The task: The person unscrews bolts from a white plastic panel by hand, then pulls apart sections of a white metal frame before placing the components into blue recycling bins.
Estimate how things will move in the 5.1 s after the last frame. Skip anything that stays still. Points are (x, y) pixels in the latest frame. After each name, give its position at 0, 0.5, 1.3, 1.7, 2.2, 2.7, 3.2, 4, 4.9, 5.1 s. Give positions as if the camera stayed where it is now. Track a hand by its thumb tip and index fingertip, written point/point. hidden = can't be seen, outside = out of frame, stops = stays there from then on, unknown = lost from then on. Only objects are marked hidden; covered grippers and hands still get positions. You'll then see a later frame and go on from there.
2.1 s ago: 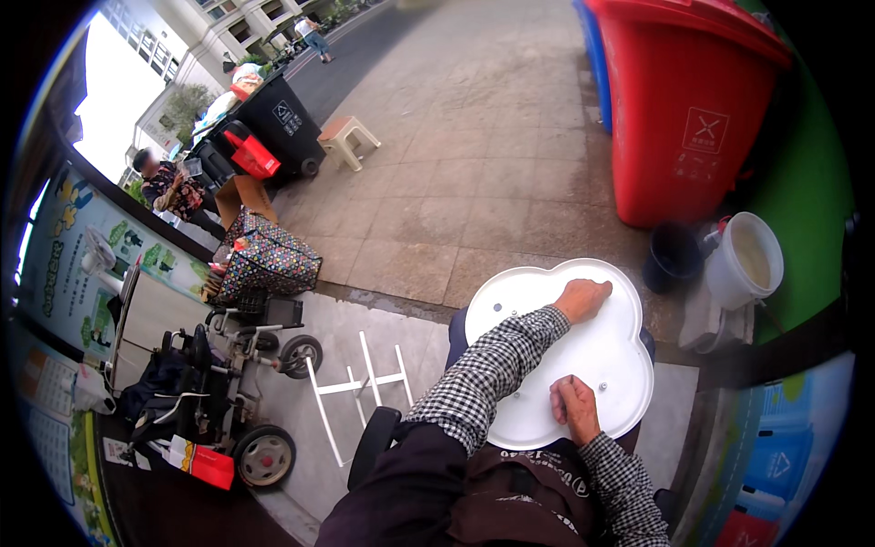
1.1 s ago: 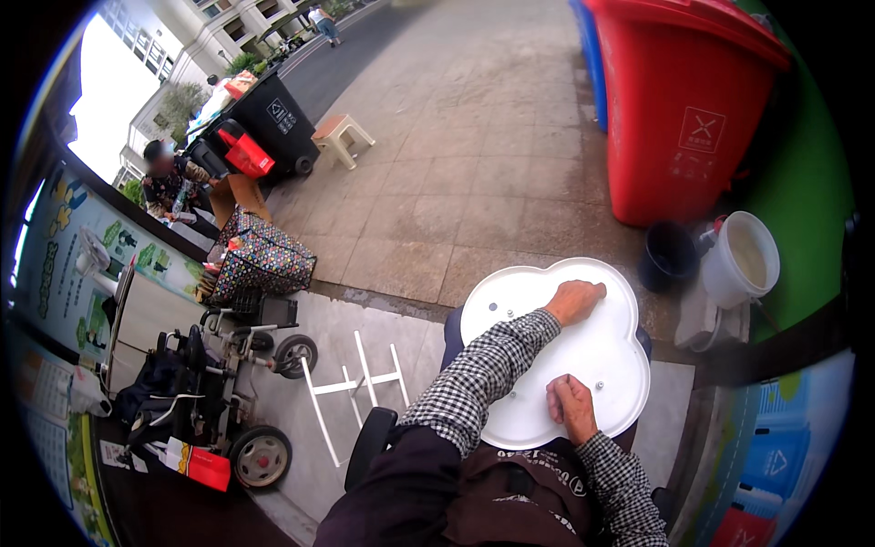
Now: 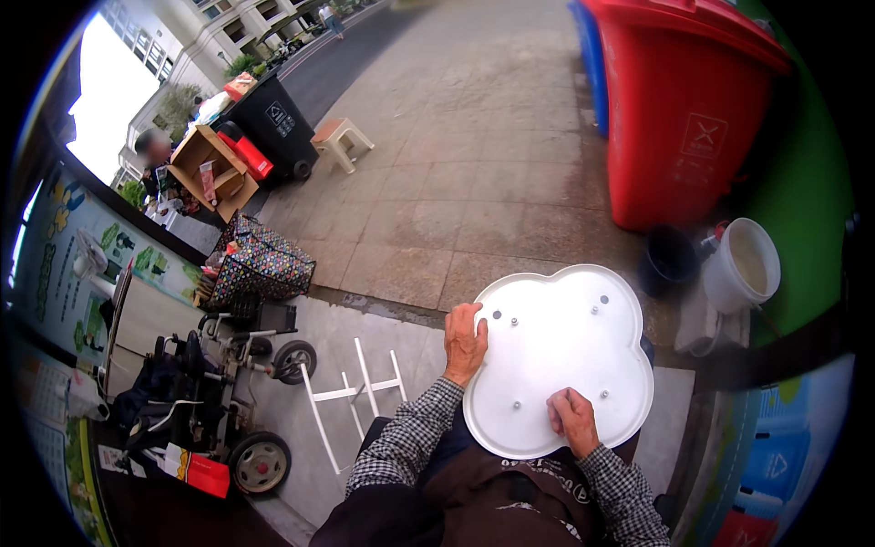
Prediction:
white clover-shaped plastic panel: (556, 360) (556, 361) (562, 362) (564, 363) (579, 332) (651, 322) (659, 319) (670, 320) stops
white four-legged metal frame: (357, 391) (357, 391) (357, 391) (357, 391) (357, 391) (357, 391) (357, 391) (357, 391) (342, 388) (321, 370)
left hand: (484, 325)/(481, 308) (476, 326)/(466, 310) (484, 327)/(476, 311) (482, 326)/(474, 310) (450, 325)/(447, 318) (454, 375)/(451, 364) (451, 357)/(452, 349) (413, 345)/(419, 345) (369, 420)/(371, 422) (327, 392)/(327, 397)
right hand: (556, 397)/(549, 407) (553, 400)/(545, 419) (672, 367)/(667, 379) (656, 382)/(653, 393) (673, 336)/(655, 330) (657, 352)/(667, 345) (686, 353)/(699, 356) (688, 366)/(688, 364) (708, 381)/(703, 381) (694, 372)/(689, 373)

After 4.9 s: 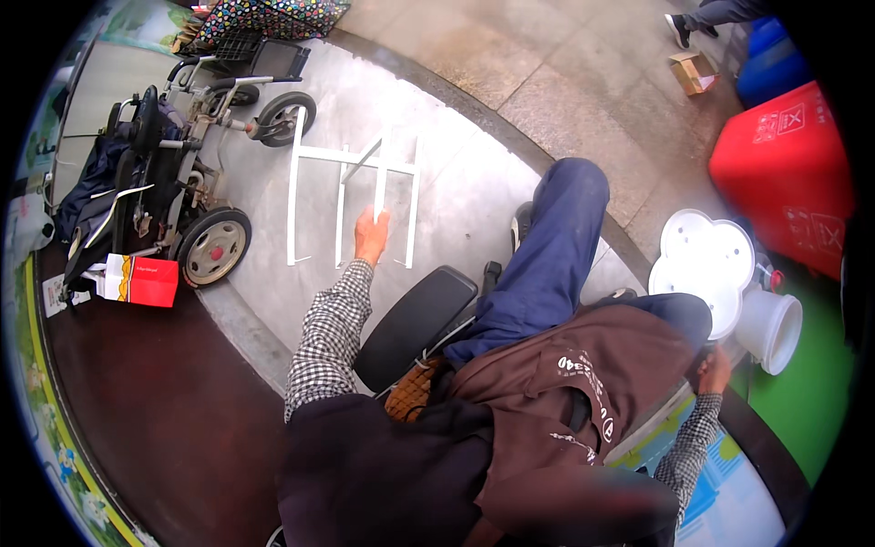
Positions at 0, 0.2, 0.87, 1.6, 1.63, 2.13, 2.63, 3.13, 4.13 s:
white four-legged metal frame: (361, 161) (351, 129) (773, 76) (808, 276) (807, 285) (769, 382) (691, 328) stops
small metal hex key: hidden hidden hidden (760, 332) (759, 332) (737, 300) (724, 288) (720, 300) hidden
left hand: (385, 212)/(382, 216) (345, 163)/(341, 171) outside (752, 179)/(748, 144) (751, 195)/(752, 160) (679, 402)/(736, 373) (734, 271)/(727, 252) (706, 302)/(725, 304) (686, 298)/(689, 289)
right hand: (721, 345)/(714, 341) (717, 330)/(711, 325) (727, 336)/(727, 323) (761, 339)/(768, 316) (761, 336)/(766, 312) (735, 308)/(734, 291) (726, 302)/(722, 286) (718, 301)/(711, 291) (702, 330)/(686, 310)

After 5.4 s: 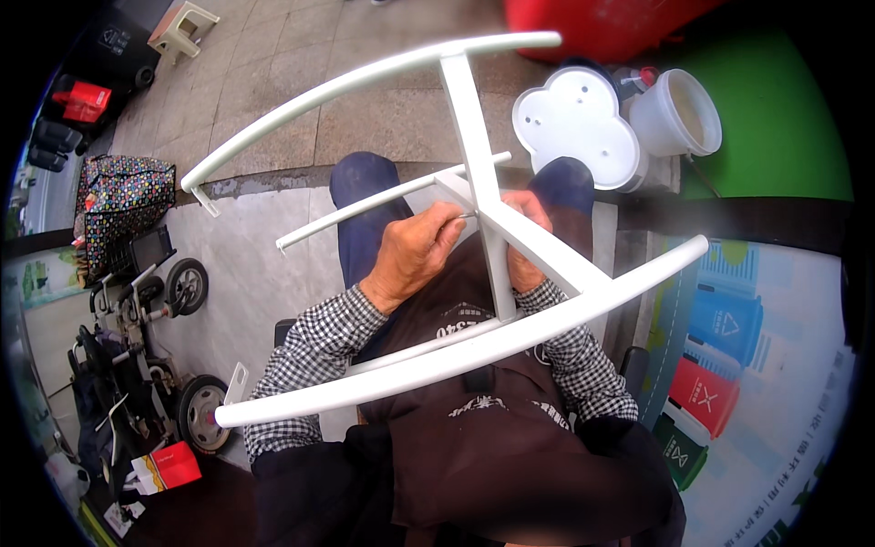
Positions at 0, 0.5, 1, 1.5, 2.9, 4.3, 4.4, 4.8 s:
left hand: (461, 227)/(457, 217) (461, 225)/(458, 217) (465, 225)/(460, 223) (483, 241)/(481, 229) (451, 226)/(449, 219) (475, 215)/(470, 214) (474, 214)/(470, 213) (504, 255)/(499, 237)

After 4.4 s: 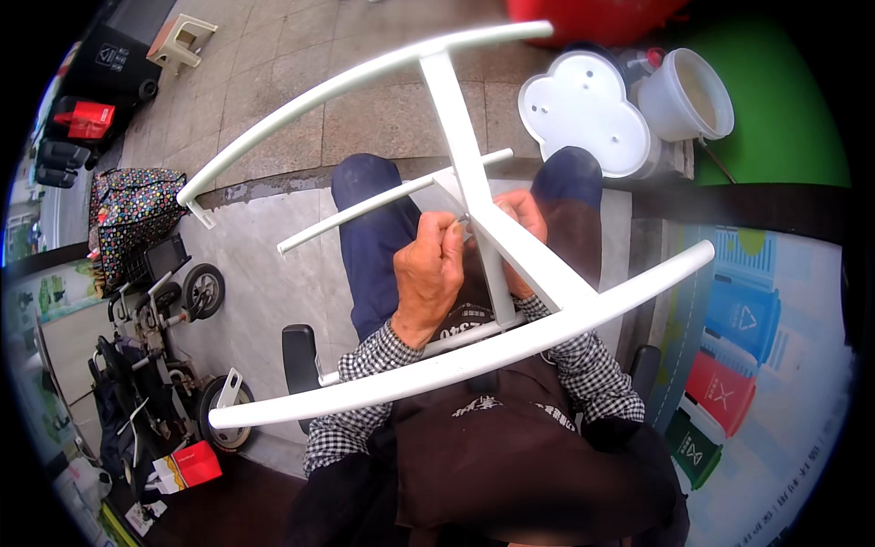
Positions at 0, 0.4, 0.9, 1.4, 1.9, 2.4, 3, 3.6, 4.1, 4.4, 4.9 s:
white four-legged metal frame: (481, 209) (481, 210) (482, 212) (481, 212) (478, 210) (481, 210) (490, 203) (496, 199) (493, 193) (492, 191) (487, 204)
small metal hex key: (462, 220) (458, 226) (449, 214) (459, 224) (454, 218) (458, 227) (481, 233) (468, 197) (464, 205) (467, 212) (455, 218)
left hand: (455, 226)/(451, 224) (484, 268)/(478, 250) (437, 170)/(443, 184) (467, 246)/(471, 232) (443, 193)/(452, 198) (466, 244)/(473, 269) (473, 236)/(475, 225) (477, 205)/(467, 199) (447, 180)/(461, 207) (443, 181)/(458, 208) (434, 193)/(450, 219)
right hand: (504, 201)/(490, 207) (506, 201)/(492, 207) (504, 203)/(490, 208) (506, 203)/(491, 206) (505, 201)/(490, 206) (506, 202)/(491, 207) (516, 200)/(504, 201) (514, 193)/(503, 199) (513, 189)/(503, 194) (517, 184)/(503, 187) (516, 196)/(502, 197)

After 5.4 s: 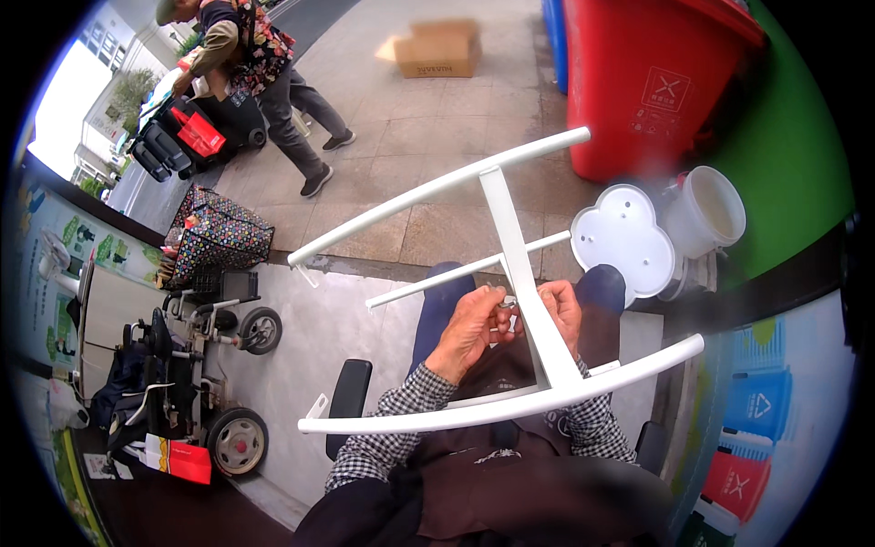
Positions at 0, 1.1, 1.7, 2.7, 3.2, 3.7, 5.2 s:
white four-legged metal frame: (528, 298) (530, 296) (609, 300) (610, 276) stops
small metal hex key: (509, 304) (503, 313) (448, 349) hidden hidden hidden hidden
left hand: (500, 287)/(500, 305) (499, 295)/(500, 302) (452, 373)/(459, 357) (383, 421)/(388, 416) (404, 426)/(407, 415) (412, 422)/(417, 421) (413, 430)/(414, 428)
right hand: (544, 292)/(536, 295) (552, 299)/(545, 305) (627, 277)/(620, 282) (619, 277)/(616, 282) (617, 279)/(613, 282) (619, 277)/(615, 282) (628, 276)/(622, 280)

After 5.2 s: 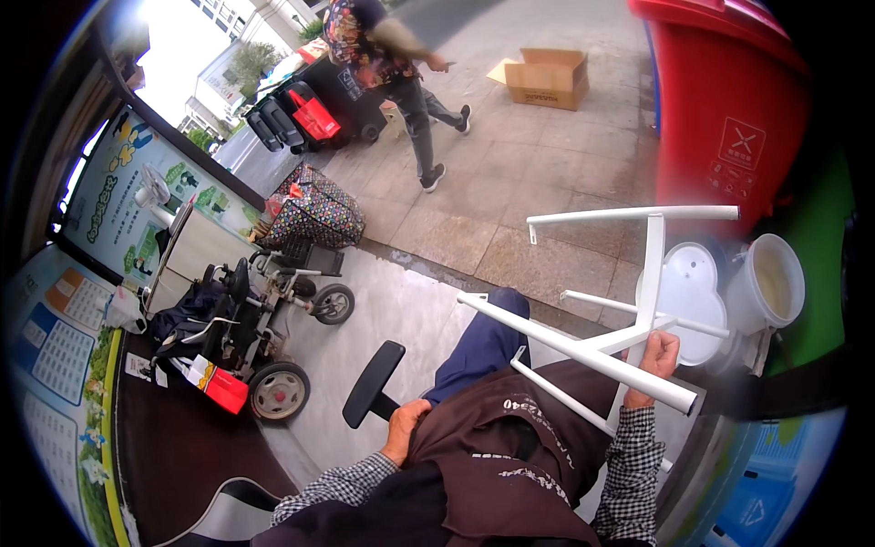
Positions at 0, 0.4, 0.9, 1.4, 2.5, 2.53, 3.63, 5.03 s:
white four-legged metal frame: (643, 331) (644, 330) (649, 330) (647, 331) (647, 331) (649, 332) (588, 348) (596, 343)
left hand: (427, 415)/(429, 414) (433, 404)/(433, 398) (461, 392)/(449, 380) (425, 404)/(434, 393) (634, 331)/(632, 334) (636, 330)/(633, 334) (578, 334)/(579, 344) (584, 335)/(582, 343)
right hand: (659, 332)/(654, 336) (659, 332)/(654, 335) (661, 335)/(656, 336) (662, 332)/(656, 336) (660, 342)/(655, 343) (661, 342)/(656, 343) (602, 342)/(597, 344) (607, 343)/(603, 345)

